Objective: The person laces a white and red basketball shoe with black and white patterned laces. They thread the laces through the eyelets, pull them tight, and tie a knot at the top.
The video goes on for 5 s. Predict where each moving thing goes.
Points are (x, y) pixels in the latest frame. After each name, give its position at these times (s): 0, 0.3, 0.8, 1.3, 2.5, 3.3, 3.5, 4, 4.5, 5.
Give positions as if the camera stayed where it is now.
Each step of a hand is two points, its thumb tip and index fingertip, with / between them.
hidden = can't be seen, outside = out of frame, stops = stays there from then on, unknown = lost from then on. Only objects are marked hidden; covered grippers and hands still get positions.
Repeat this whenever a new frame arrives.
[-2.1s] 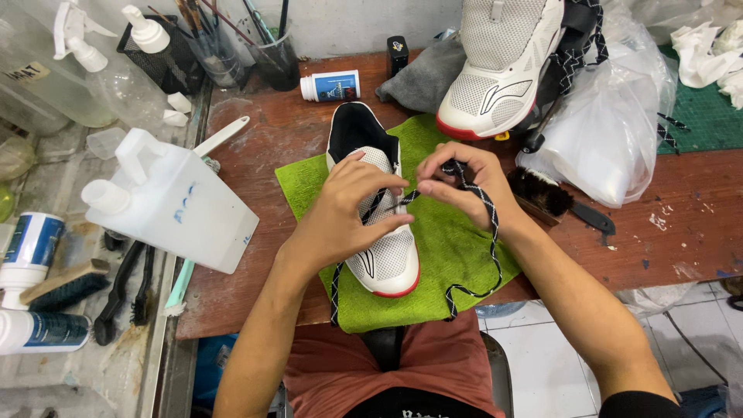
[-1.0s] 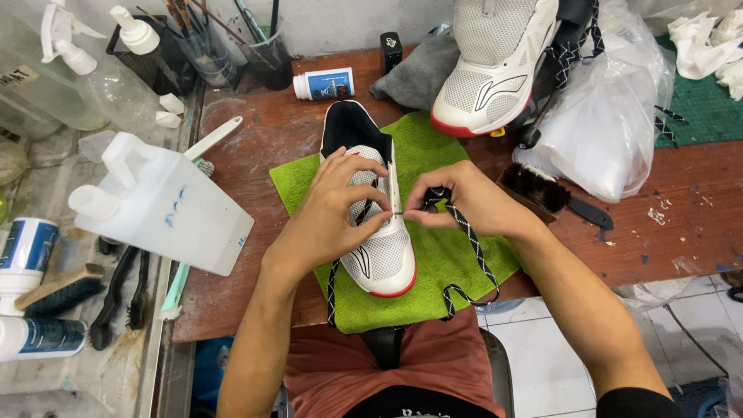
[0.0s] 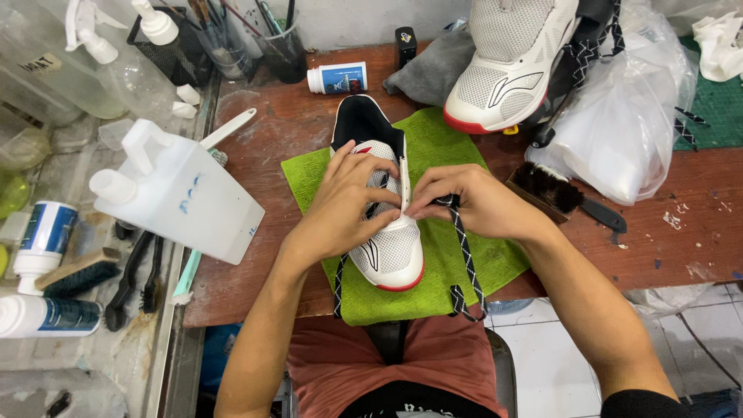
white and red basketball shoe: (378, 195) (379, 198) (381, 198) (384, 199) (376, 199) (373, 199) (371, 198) (375, 189) (343, 91) (338, 62)
black and white patterned shoelace: (460, 232) (455, 232) (453, 232) (448, 234) (430, 236) (427, 238) (426, 240) (415, 176) (435, 227) (403, 173)
left hand: (401, 220)/(404, 214) (399, 223)/(400, 217) (400, 220)/(396, 219) (378, 207)/(381, 207) (378, 193)/(374, 189) (387, 197)/(387, 195) (373, 193)/(368, 173) (316, 159)/(370, 158) (379, 166)/(298, 66) (369, 152)/(283, 56)
right hand: (410, 223)/(408, 220) (408, 224)/(392, 198) (407, 229)/(413, 212) (401, 233)/(416, 210) (393, 185)/(389, 186) (389, 186)/(378, 183) (389, 178)/(381, 175) (452, 134)/(435, 154) (443, 194)/(432, 201) (648, 133)/(644, 141)

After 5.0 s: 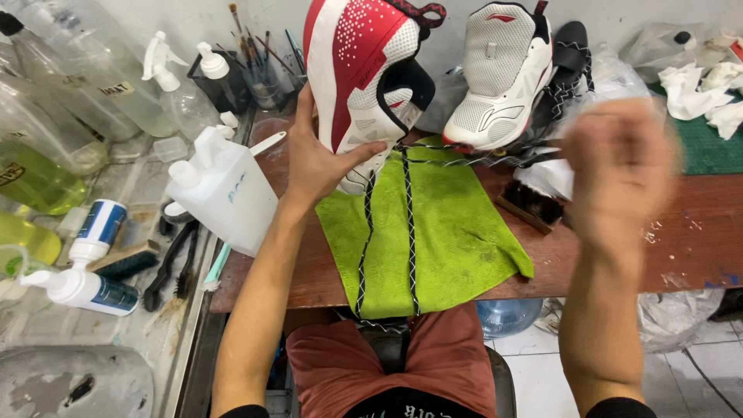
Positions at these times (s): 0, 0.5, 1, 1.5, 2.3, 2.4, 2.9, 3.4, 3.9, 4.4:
white and red basketball shoe: (365, 87) (386, 88) (370, 114) (368, 114) (353, 109) (348, 115) (374, 166) (376, 194) (369, 196) (369, 194)
black and white patterned shoelace: (409, 168) (407, 200) (498, 146) (394, 200) (468, 164) (472, 159) (422, 187) (416, 197) (406, 202) (392, 205)
left hand: (384, 153)/(326, 83) (390, 168)/(342, 84) (379, 174)/(338, 106) (380, 173)/(336, 106) (370, 161)/(325, 104) (365, 153)/(327, 105) (370, 153)/(378, 159) (358, 189)/(347, 180) (362, 217)/(368, 211) (358, 223)/(365, 219)
right hand: (582, 137)/(581, 143) (411, 172)/(405, 188) (619, 118)/(592, 154) (387, 201)/(402, 184) (494, 142)/(499, 179) (492, 135)/(502, 172) (410, 188)/(419, 204) (406, 192)/(414, 207) (398, 201)/(405, 203) (389, 212)/(384, 199)

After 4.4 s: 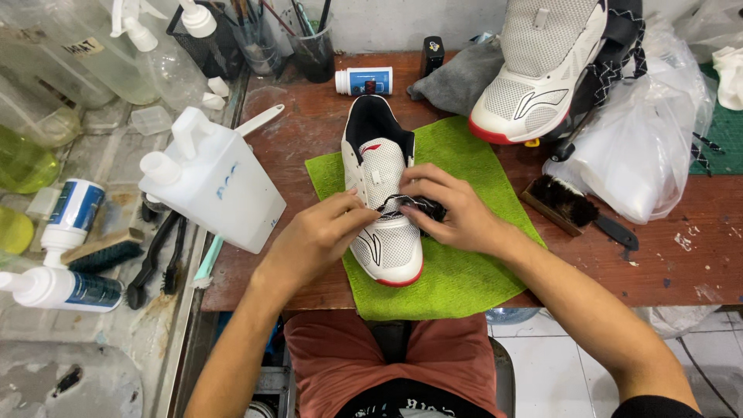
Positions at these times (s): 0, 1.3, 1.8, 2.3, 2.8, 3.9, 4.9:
black and white patterned shoelace: (409, 206) (413, 208) (418, 211) (423, 211) (426, 213) (432, 200) (397, 207)
left hand: (367, 225)/(376, 221) (358, 228)/(367, 221) (363, 213)/(368, 216) (371, 228)/(381, 212) (373, 237)/(375, 227) (380, 225)/(389, 210) (378, 198)/(381, 194)
right hand: (404, 214)/(399, 199) (407, 201)/(400, 208) (406, 205)/(401, 208) (414, 194)/(409, 203) (425, 181)/(421, 198) (451, 172)/(452, 190) (395, 211)/(394, 201)

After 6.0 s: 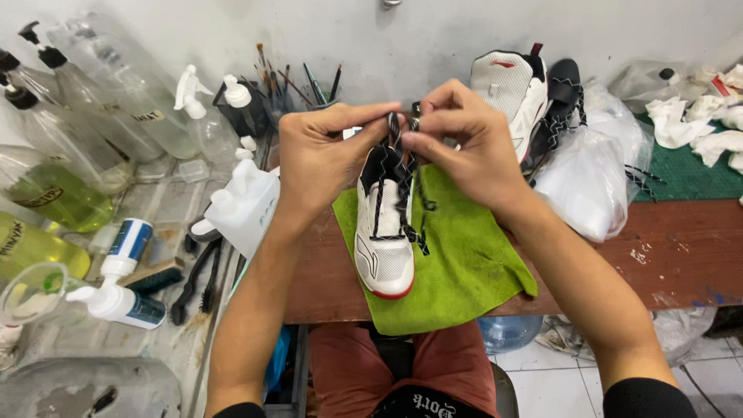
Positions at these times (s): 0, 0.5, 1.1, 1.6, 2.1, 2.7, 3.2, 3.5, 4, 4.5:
black and white patterned shoelace: (404, 157) (406, 71) (395, 101) (399, 156) (403, 170) (412, 151) (430, 158) (415, 143) (410, 157) (435, 223)
left hand: (403, 129)/(397, 106) (400, 34)/(403, 13) (406, 62)/(409, 47) (420, 118)/(417, 103) (428, 124)/(423, 107) (425, 82)/(424, 64) (447, 109)/(450, 91) (425, 76)/(425, 59) (435, 94)/(436, 75) (383, 204)/(396, 163)
right hand: (405, 139)/(409, 142) (407, 47)/(405, 54) (401, 95)/(397, 108) (409, 158)/(402, 181) (414, 194)/(414, 218) (414, 211)/(423, 234) (426, 153)/(416, 166) (412, 190)/(407, 220) (401, 216)/(396, 215) (460, 172)/(468, 171)

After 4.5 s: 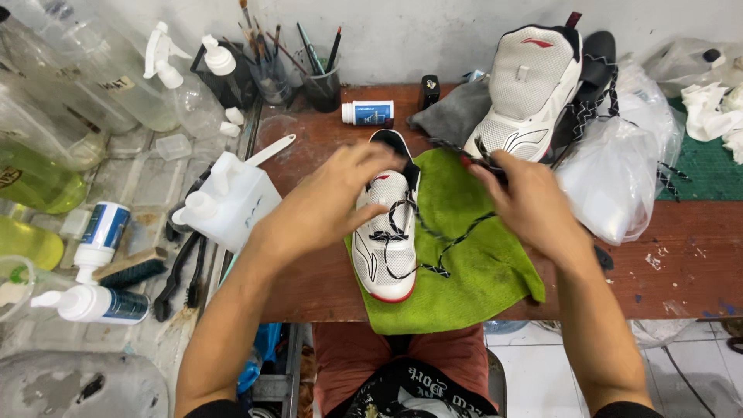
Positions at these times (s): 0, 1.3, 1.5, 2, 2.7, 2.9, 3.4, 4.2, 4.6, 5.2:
black and white patterned shoelace: (441, 236) (426, 242) (428, 238) (418, 224) (431, 199) (429, 188) (422, 173) (393, 161) (402, 160) (437, 174)
left hand: (384, 219)/(402, 172) (396, 226)/(398, 223) (407, 221)/(408, 224) (394, 218)/(404, 211) (422, 173)/(431, 155) (421, 164)/(428, 143) (404, 192)/(413, 181) (354, 162)/(371, 142) (338, 152)/(352, 136) (341, 154)/(349, 135)
right hand: (474, 180)/(483, 176) (410, 240)/(413, 234) (418, 239)/(420, 235) (404, 239)/(410, 236) (453, 165)/(438, 188) (438, 160)/(428, 166) (473, 148)/(467, 191) (459, 170)/(467, 209) (495, 185)/(504, 232) (613, 223)/(609, 281)

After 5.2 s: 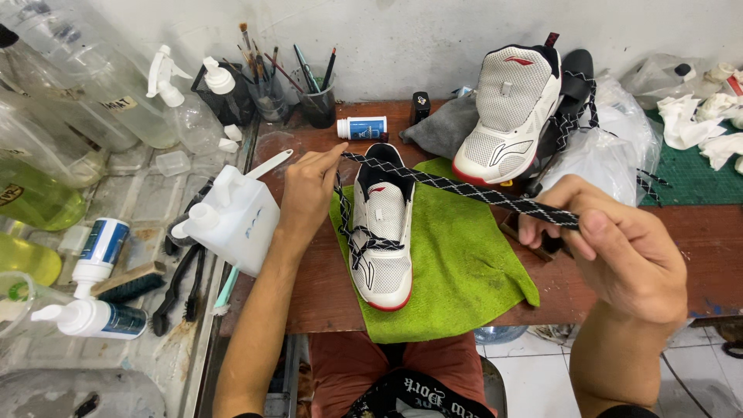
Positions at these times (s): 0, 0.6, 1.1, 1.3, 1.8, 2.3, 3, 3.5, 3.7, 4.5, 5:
black and white patterned shoelace: (430, 181) (432, 177) (432, 176) (452, 174) (476, 157) (467, 193) (418, 249) (417, 255) stops
left hand: (339, 166)/(346, 147) (335, 169)/(341, 151) (342, 175)/(351, 155) (366, 185)/(380, 170) (343, 164)/(358, 153) (361, 173)/(367, 158) (376, 251)/(378, 236) (385, 260)/(387, 253) (380, 256)/(389, 249) (374, 241)/(378, 235) (384, 230)/(382, 232)
right hand: (590, 219)/(591, 273) (567, 198)/(558, 231) (572, 191)/(557, 219) (670, 165)/(642, 202) (720, 169)/(686, 203) (697, 185)/(650, 177) (405, 211)/(413, 222) (394, 220)/(401, 227) (396, 220)/(402, 230) (401, 222)/(406, 229) (403, 220)/(410, 228)

